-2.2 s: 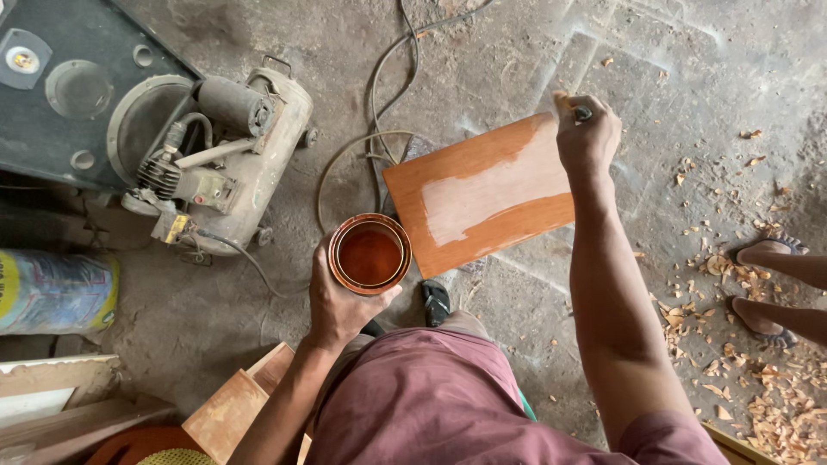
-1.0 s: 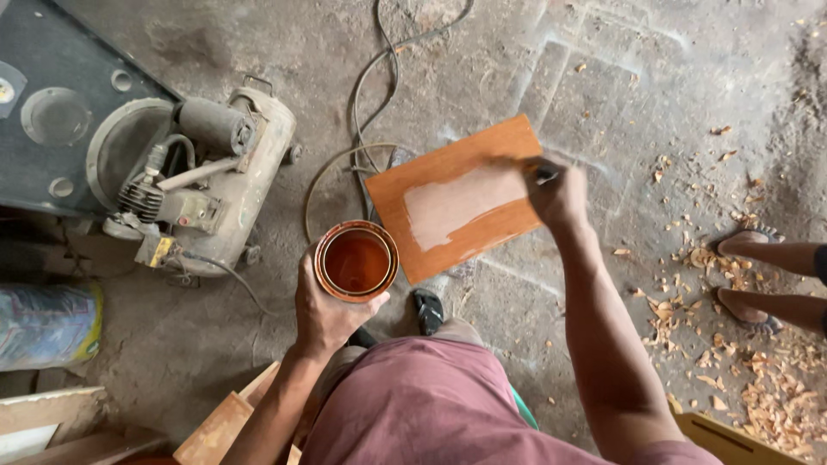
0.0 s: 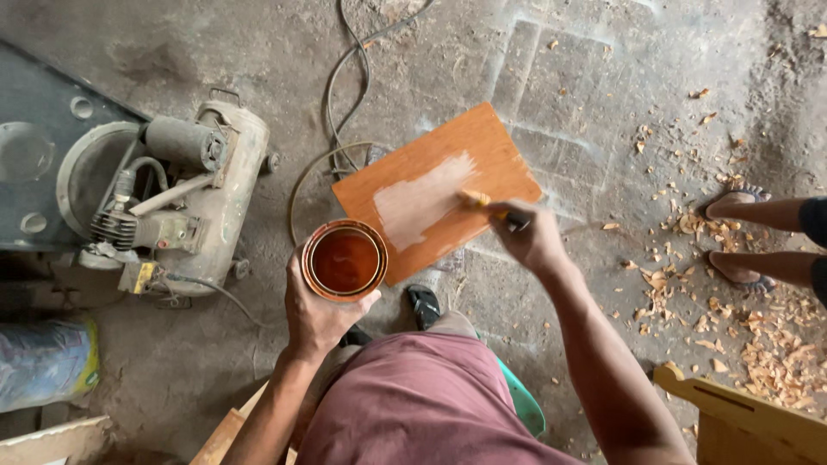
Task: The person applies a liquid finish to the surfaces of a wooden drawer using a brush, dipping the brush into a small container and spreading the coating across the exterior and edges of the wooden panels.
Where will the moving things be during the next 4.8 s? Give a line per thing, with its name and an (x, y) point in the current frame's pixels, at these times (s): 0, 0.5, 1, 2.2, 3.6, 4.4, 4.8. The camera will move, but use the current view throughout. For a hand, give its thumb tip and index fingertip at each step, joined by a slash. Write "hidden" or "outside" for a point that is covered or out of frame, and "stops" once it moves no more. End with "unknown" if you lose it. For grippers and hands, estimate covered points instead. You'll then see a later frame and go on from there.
orange can of wood stain: (344, 261) (348, 260) (349, 257) (347, 266) (354, 281) (326, 267) (324, 267)
yellow-handled paintbrush: (491, 208) (554, 192) (525, 230) (525, 271) (394, 274) (418, 258) (484, 220)
left hand: (375, 286)/(309, 238) (378, 289)/(316, 239) (380, 285)/(320, 235) (378, 291)/(316, 242) (380, 308)/(306, 262) (361, 295)/(286, 255) (358, 293)/(283, 253)
right hand: (499, 212)/(496, 203) (539, 202)/(535, 194) (529, 230)/(529, 223) (537, 280)/(536, 274) (385, 277)/(383, 265) (431, 261)/(428, 263) (481, 219)/(481, 214)

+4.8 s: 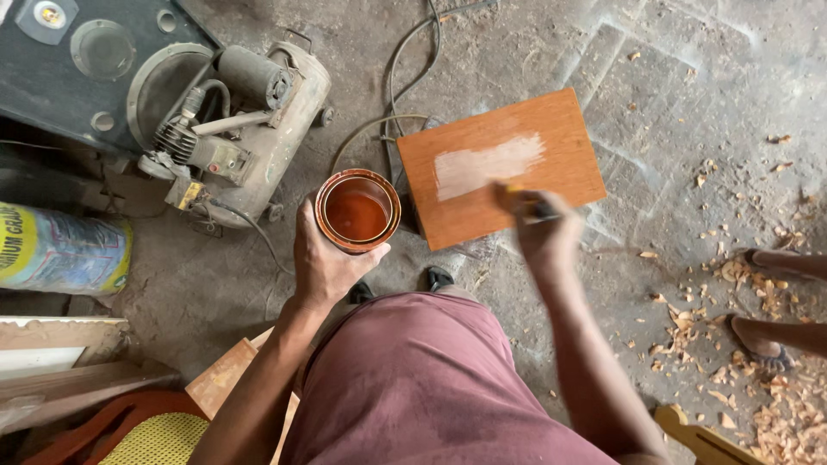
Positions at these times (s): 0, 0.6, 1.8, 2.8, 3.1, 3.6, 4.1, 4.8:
orange can of wood stain: (357, 211) (358, 209) (360, 197) (357, 202) (357, 201) (358, 208) (358, 243) (377, 240)
yellow-handled paintbrush: (521, 201) (453, 184) (508, 153) (469, 141) (576, 73) (434, 243) (470, 270) (654, 191)
left hand: (384, 245)/(322, 187) (386, 245)/(327, 186) (388, 234)/(329, 178) (386, 237)/(326, 180) (387, 234)/(325, 179) (386, 240)/(327, 187) (385, 274)/(329, 220) (415, 263)/(347, 221)
right hand: (518, 200)/(520, 195) (480, 183)/(479, 179) (517, 145)/(509, 155) (478, 146)/(478, 141) (568, 75)/(569, 76) (453, 257)/(447, 249) (483, 285)/(478, 284) (652, 201)/(662, 192)

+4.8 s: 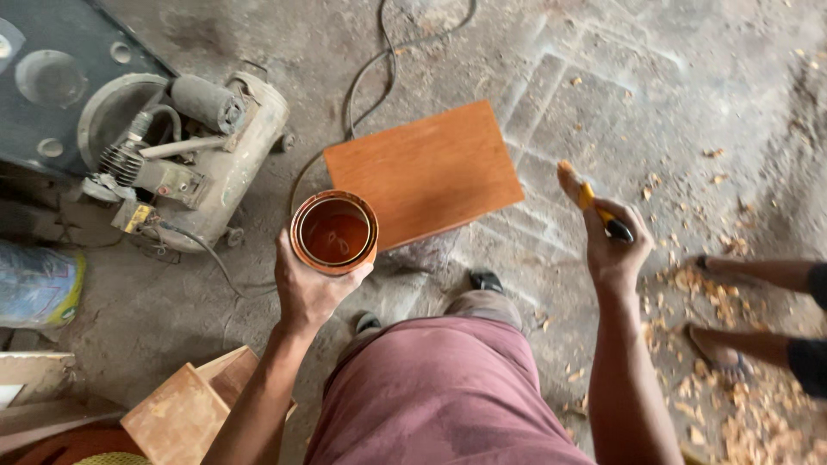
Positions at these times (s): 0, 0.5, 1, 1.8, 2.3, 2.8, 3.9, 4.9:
orange can of wood stain: (333, 232) (378, 251) (350, 450) outside outside outside outside outside
yellow-handled paintbrush: (591, 201) (619, 172) (510, 308) outside outside outside outside outside
left hand: (370, 257)/(305, 213) (413, 260)/(324, 248) (387, 383)/(324, 430) outside outside outside outside outside
right hand: (589, 211)/(597, 202) (597, 176)/(598, 164) (515, 207)/(509, 195) (394, 373)/(388, 370) outside outside outside outside

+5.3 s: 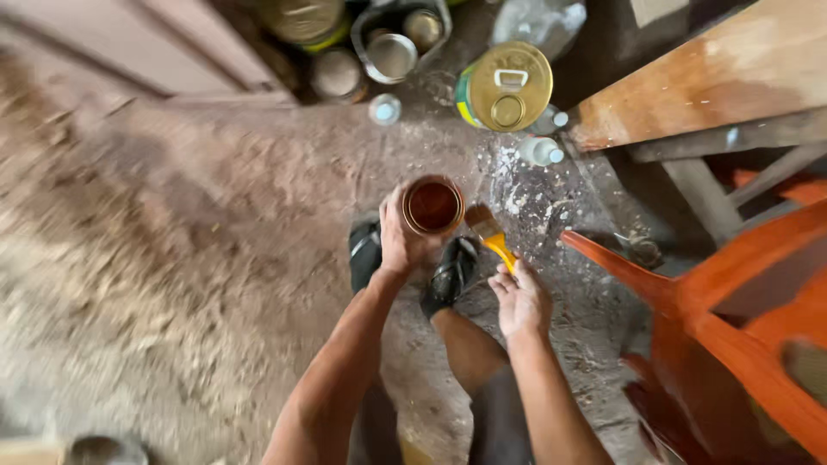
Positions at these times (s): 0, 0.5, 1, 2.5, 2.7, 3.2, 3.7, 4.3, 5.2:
orange can of wood stain: (432, 205) (440, 98) (465, 92) (465, 92) (465, 92) (465, 92) (465, 92) hidden hidden
yellow-handled paintbrush: (495, 242) (461, 148) (457, 158) (491, 90) (491, 90) (491, 90) (491, 90) hidden hidden
left hand: (452, 228)/(413, 185) (450, 124)/(413, 85) (400, 90)/(386, 68) (444, 176)/(430, 157) (433, 223)/(464, 203) (546, 464)/(596, 422) unknown
right hand: (521, 265)/(517, 257) (477, 219)/(476, 209) (470, 220)/(471, 212) (467, 162)/(494, 158) (461, 211)/(467, 203) outside outside outside outside

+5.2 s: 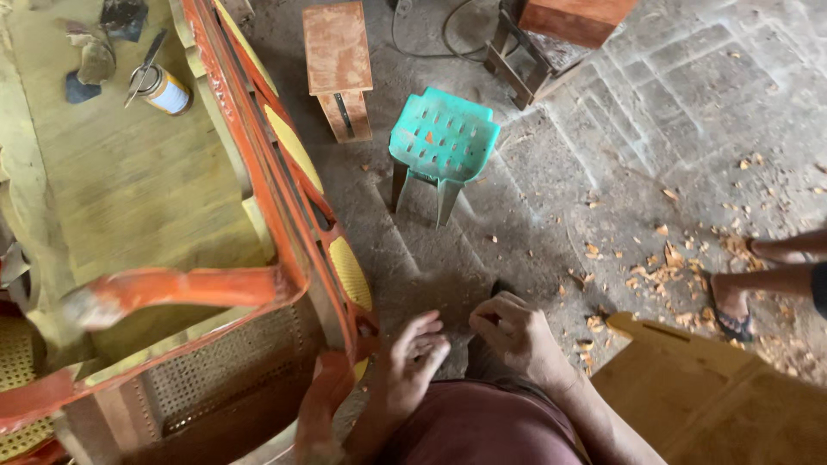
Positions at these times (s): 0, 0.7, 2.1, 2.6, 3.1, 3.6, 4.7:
small tin with yellow and white label: (162, 89) (162, 89) (162, 89) (162, 89) (162, 89) (215, 8) outside
small black-handled knife: (146, 66) (146, 66) (146, 66) (146, 66) (146, 66) outside (573, 31)
left hand: (445, 343)/(437, 312) (429, 194)/(409, 210) (466, 88)/(451, 84) (376, 77)/(355, 72) (218, 124)/(179, 141) (236, 47)/(201, 21) outside
right hand: (478, 323)/(477, 315) (461, 177)/(458, 163) (451, 84)/(445, 79) (441, 24)/(429, 35) (359, 47)/(348, 47) (267, 4)/outside (568, 54)/(571, 52)

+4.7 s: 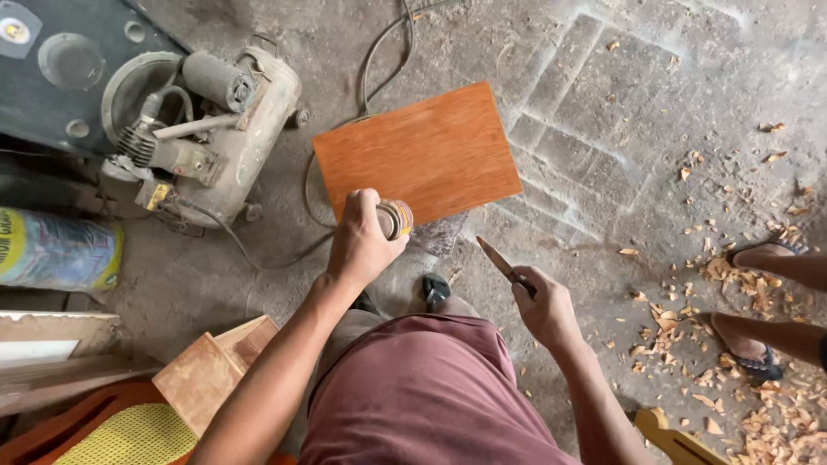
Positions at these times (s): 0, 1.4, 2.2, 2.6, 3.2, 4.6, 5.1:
small tin with yellow and white label: (392, 220) (432, 234) (372, 245) (368, 298) (388, 394) (425, 264) (436, 267)
small black-handled knife: (507, 267) (468, 242) (455, 253) (385, 297) (415, 406) (462, 272) (462, 267)
left hand: (404, 233)/(377, 199) (433, 252)/(419, 205) (379, 259)/(357, 214) (388, 311)/(362, 263) (404, 403)/(369, 371) (441, 270)/(414, 256) (435, 274)/(417, 249)
right hand: (516, 284)/(516, 268) (487, 255)/(459, 237) (485, 271)/(455, 246) (412, 317)/(400, 292) (432, 407)/(429, 406) (474, 273)/(471, 271) (469, 264)/(469, 262)

